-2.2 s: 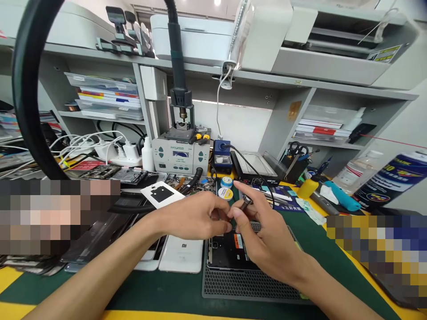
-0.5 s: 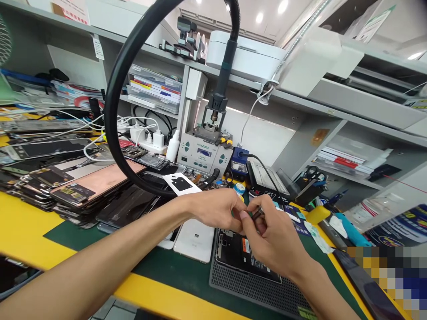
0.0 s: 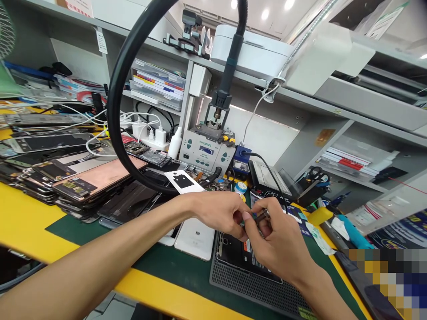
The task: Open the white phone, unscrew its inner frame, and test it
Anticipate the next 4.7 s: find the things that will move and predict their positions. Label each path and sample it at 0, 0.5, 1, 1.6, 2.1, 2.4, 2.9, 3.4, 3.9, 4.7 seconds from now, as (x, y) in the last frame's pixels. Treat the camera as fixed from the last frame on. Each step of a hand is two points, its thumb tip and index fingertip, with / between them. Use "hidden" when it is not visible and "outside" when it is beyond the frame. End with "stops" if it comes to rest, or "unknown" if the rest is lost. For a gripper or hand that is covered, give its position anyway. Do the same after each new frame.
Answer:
precision screwdriver: (255, 219) (255, 219) (256, 219) (259, 221) (260, 222) (261, 223) (261, 221) (267, 219) (277, 210) (275, 207)
left hand: (242, 233)/(236, 228) (243, 234)/(237, 228) (244, 236)/(236, 230) (246, 238)/(240, 234) (237, 235)/(241, 238) (233, 235)/(246, 237) (233, 221)/(241, 226) (230, 225)/(235, 230) (239, 226)/(236, 231) (241, 220)/(238, 223)
right hand: (248, 216)/(253, 219) (247, 216)/(250, 213) (248, 217)/(248, 206) (250, 218)/(253, 209) (249, 218)/(257, 211) (248, 219)/(256, 213) (252, 218)/(257, 213) (257, 215)/(262, 212) (268, 205)/(274, 205) (271, 203)/(274, 203)

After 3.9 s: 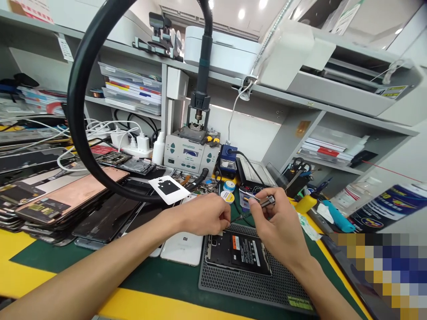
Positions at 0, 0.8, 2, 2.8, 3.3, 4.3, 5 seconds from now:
precision screwdriver: (260, 205) (258, 202) (268, 205) (249, 227) (250, 228) stops
left hand: (226, 225)/(224, 231) (229, 219)/(227, 222) (213, 216)/(228, 215) (223, 219)/(221, 223) (226, 236)/(229, 245) (219, 243)/(223, 253) (218, 244)/(220, 251)
right hand: (251, 201)/(257, 201) (254, 198)/(257, 199) (264, 202)/(265, 203) (249, 219)/(248, 221) (247, 225)/(246, 224) (248, 229)/(245, 229) (246, 231)/(244, 230)

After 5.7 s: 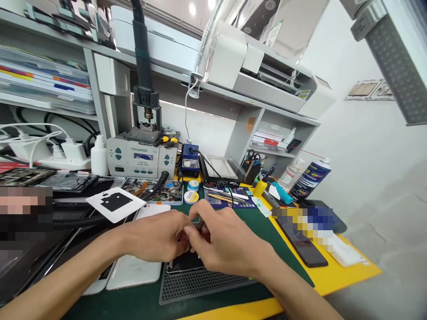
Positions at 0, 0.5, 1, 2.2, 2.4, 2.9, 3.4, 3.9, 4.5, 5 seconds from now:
precision screwdriver: (196, 226) (188, 231) (193, 234) (198, 230) (198, 229) (199, 231) (201, 230) (203, 224) (214, 202) (218, 194)
left hand: (181, 245)/(183, 250) (178, 248)/(182, 247) (179, 252)/(179, 255) (181, 244)/(190, 245) (183, 244)/(193, 242) (184, 242)/(194, 243) (184, 242)/(196, 241) (182, 244)/(191, 246) (196, 234)/(193, 237) (186, 208)/(185, 214)
right hand: (192, 231)/(190, 226) (188, 238)/(186, 235) (186, 242)/(184, 243) (194, 237)/(192, 230) (198, 234)/(195, 224) (197, 238)/(194, 230) (202, 236)/(197, 226) (198, 228)/(197, 217) (211, 198)/(216, 189) (216, 193)/(220, 182)

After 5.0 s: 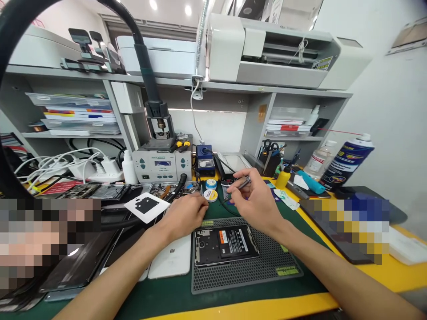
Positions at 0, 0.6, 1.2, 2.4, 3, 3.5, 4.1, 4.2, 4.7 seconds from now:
precision screwdriver: (235, 190) (235, 192) (222, 216) (213, 222) (205, 223) (206, 224) (206, 230) (206, 231) (213, 223)
left hand: (206, 206)/(207, 212) (200, 208)/(206, 213) (201, 215)/(204, 221) (197, 219)/(197, 225) (200, 219)/(199, 225) (200, 220)/(201, 224) (199, 221)/(201, 223) (200, 220)/(202, 223) (201, 218)/(202, 221)
right hand: (232, 190)/(235, 179) (230, 194)/(231, 183) (219, 222)/(217, 208) (204, 228)/(206, 223) (203, 230)/(203, 227) (204, 225)/(207, 229) (206, 239)/(203, 238) (205, 238)/(204, 232) (209, 230)/(207, 224)

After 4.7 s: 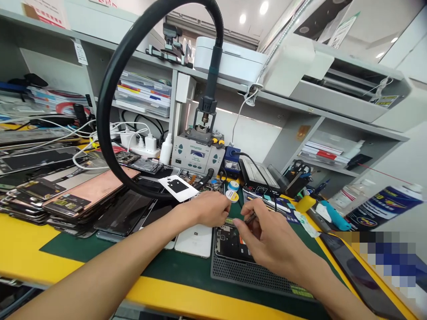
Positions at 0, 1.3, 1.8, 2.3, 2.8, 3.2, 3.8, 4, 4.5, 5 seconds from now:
precision screwdriver: (247, 221) (249, 225) (249, 225) (249, 225) (248, 224) (247, 226) (257, 214) (263, 203) (260, 199) (259, 198)
left hand: (224, 214)/(224, 217) (224, 214)/(225, 218) (224, 214)/(224, 217) (225, 214)/(224, 217) (225, 214)/(224, 218) (224, 214)/(224, 217) (226, 213)/(225, 217) (227, 206)/(227, 213) (233, 211)/(231, 215) (231, 208)/(228, 213)
right hand: (241, 226)/(241, 220) (245, 230)/(246, 220) (243, 229)/(243, 215) (243, 231)/(241, 217) (242, 231)/(240, 216) (244, 232)/(241, 214) (253, 217)/(254, 202) (259, 203)/(263, 192) (256, 199)/(260, 189) (255, 199)/(259, 189)

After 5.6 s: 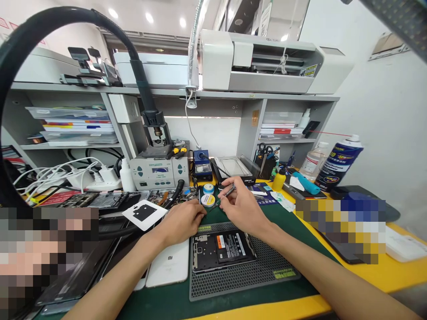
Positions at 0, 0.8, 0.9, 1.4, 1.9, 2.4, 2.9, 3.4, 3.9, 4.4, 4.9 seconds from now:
precision screwdriver: (224, 196) (220, 208) (220, 208) (218, 209) (212, 210) (208, 215) (209, 213) (214, 209) (213, 207) (215, 210) (216, 215)
left hand: (201, 214)/(206, 219) (197, 218)/(205, 221) (197, 218)/(206, 222) (198, 219)/(205, 224) (196, 219)/(197, 229) (195, 222)/(197, 230) (196, 222)/(196, 230) (198, 222)/(199, 228) (199, 222)/(201, 227) stops
right hand: (222, 198)/(223, 187) (219, 212)/(215, 203) (219, 212)/(215, 203) (216, 215)/(211, 205) (207, 213)/(209, 212) (206, 217)/(205, 216) (206, 216)/(206, 216) (209, 212)/(211, 212) (207, 216)/(209, 208) (213, 217)/(211, 210) (216, 220)/(211, 211)

